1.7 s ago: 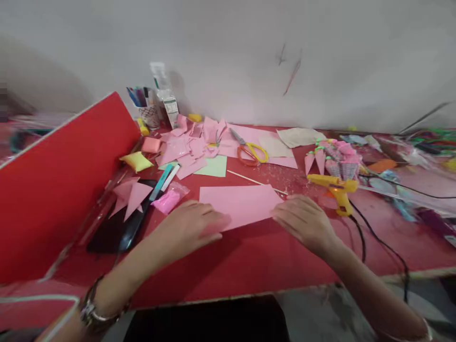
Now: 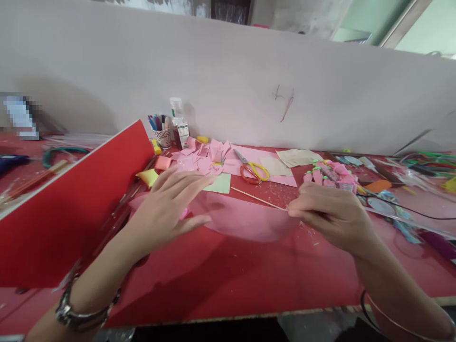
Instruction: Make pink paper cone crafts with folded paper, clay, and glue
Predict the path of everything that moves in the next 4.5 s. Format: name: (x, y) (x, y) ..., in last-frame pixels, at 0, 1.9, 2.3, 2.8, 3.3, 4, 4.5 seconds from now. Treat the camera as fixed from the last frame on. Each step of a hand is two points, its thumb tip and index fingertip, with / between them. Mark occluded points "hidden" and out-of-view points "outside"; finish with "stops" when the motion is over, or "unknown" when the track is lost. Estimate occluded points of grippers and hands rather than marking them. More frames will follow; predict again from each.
pink paper sheet: (232, 216) (220, 223) (222, 233) (242, 210) (232, 201) (237, 260) (240, 266)
left hand: (204, 204)/(209, 185) (199, 197)/(195, 204) (218, 201)/(210, 214) (184, 199)/(191, 191) (192, 192)/(196, 181) (249, 220)/(231, 205) (251, 215)/(232, 203)
right hand: (293, 211)/(291, 223) (237, 201)/(241, 209) (235, 207)/(241, 217) (278, 189)/(281, 202) (270, 189)/(270, 187) (215, 239)/(239, 218) (228, 228)/(243, 217)

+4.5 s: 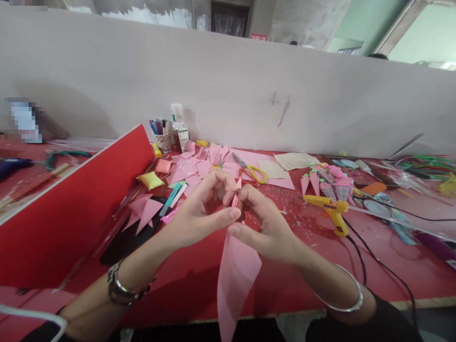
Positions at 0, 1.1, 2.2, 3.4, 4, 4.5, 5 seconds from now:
pink paper sheet: (237, 261) (239, 228) (240, 270) (231, 248) (230, 236) (231, 239) (231, 240)
left hand: (247, 213)/(229, 203) (156, 173)/(160, 163) (230, 226)/(231, 219) (228, 237)/(236, 220) (223, 223)/(229, 209) (224, 224)/(233, 211) (233, 234)/(232, 211)
right hand: (226, 226)/(240, 216) (315, 167)/(314, 175) (281, 226)/(280, 216) (279, 212)/(277, 197) (272, 222)/(276, 204) (278, 236)/(288, 215) (286, 246)/(285, 223)

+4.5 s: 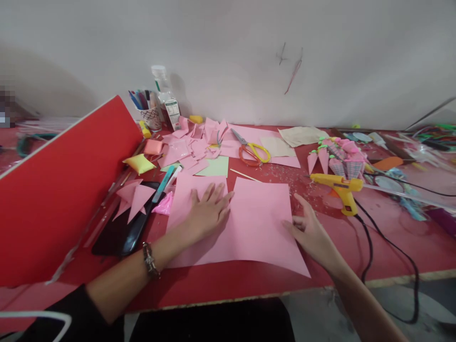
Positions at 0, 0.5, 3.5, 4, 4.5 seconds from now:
pink paper sheet: (232, 222) (231, 223) hidden (189, 145) (238, 200)
pink paper half sheet: hidden hidden (216, 179) (251, 148) (247, 152)
left hand: (224, 207)/(233, 194) (234, 217)/(232, 193) unknown
right hand: (283, 219)/(293, 196) (291, 228)/(290, 204) (240, 153)/(241, 162) (260, 137)/(263, 132) (256, 175)/(244, 164)

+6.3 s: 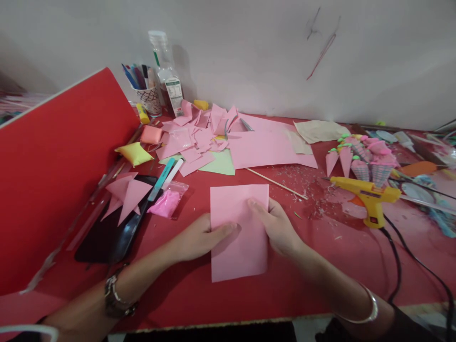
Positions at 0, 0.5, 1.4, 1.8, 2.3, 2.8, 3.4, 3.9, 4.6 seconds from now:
pink paper sheet: (239, 231) (240, 232) (242, 232) (243, 226) (243, 223) (242, 228) (237, 220) (236, 214) (233, 245)
left hand: (237, 225)/(244, 226) (242, 232)/(250, 225) (249, 258)/(251, 264) (251, 246)/(248, 272) (247, 239)/(243, 266) (244, 237)/(242, 265) (237, 229)/(241, 244) (236, 223)/(238, 236) (216, 204)/(220, 194)
right hand: (247, 200)/(241, 205) (250, 198)/(246, 209) (256, 193)/(248, 208) (261, 193)/(253, 209) (262, 192)/(251, 206) (268, 186)/(266, 209) (259, 189)/(264, 211) (254, 194)/(258, 215) (243, 214)/(264, 227)

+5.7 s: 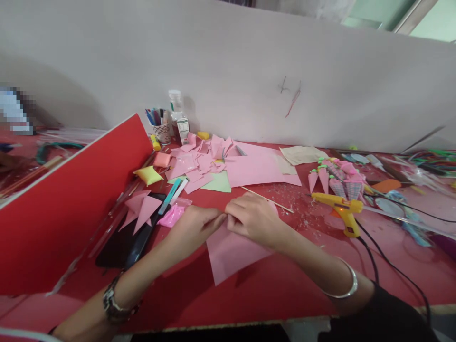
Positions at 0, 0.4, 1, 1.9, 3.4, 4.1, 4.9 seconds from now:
pink paper sheet: (239, 247) (241, 251) (223, 252) (229, 266) (239, 264) (227, 261) (224, 247)
left hand: (223, 216)/(207, 232) (224, 222)/(204, 236) (210, 227)/(191, 243) (202, 223)/(199, 233) (224, 239)/(213, 249) (213, 231)/(196, 252) (208, 273)/(217, 235)
right hand: (233, 214)/(232, 222) (250, 217)/(249, 225) (287, 203)/(287, 213) (233, 235)/(244, 247) (245, 232)/(249, 241) (259, 236)/(260, 242) (236, 277)/(229, 237)

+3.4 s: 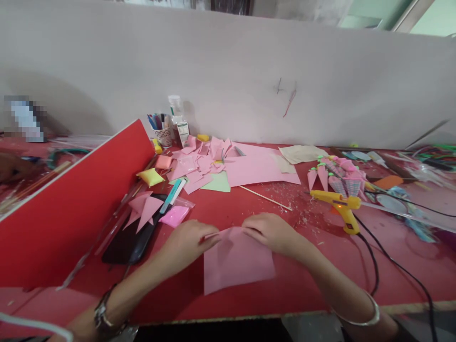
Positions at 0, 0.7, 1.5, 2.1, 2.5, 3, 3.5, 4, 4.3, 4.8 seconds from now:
pink paper sheet: (237, 259) (225, 257) (224, 244) (228, 263) (225, 242) (229, 258) (224, 231) (222, 224) stops
left hand: (222, 235)/(212, 245) (211, 227)/(195, 247) (208, 269)/(216, 233) (198, 254)/(213, 236) (204, 232)/(200, 238) (199, 239)/(213, 241) (201, 249)/(207, 246) (200, 250)/(220, 246) (207, 256)/(224, 248) (179, 257)/(206, 251)
right hand: (242, 229)/(247, 238) (256, 232)/(258, 238) (235, 273)/(228, 234) (247, 230)/(237, 232) (247, 228)/(246, 233) (258, 238)/(251, 240) (246, 243)/(247, 249) (245, 237)/(254, 245) (237, 248)/(234, 241) (254, 263)/(242, 247)

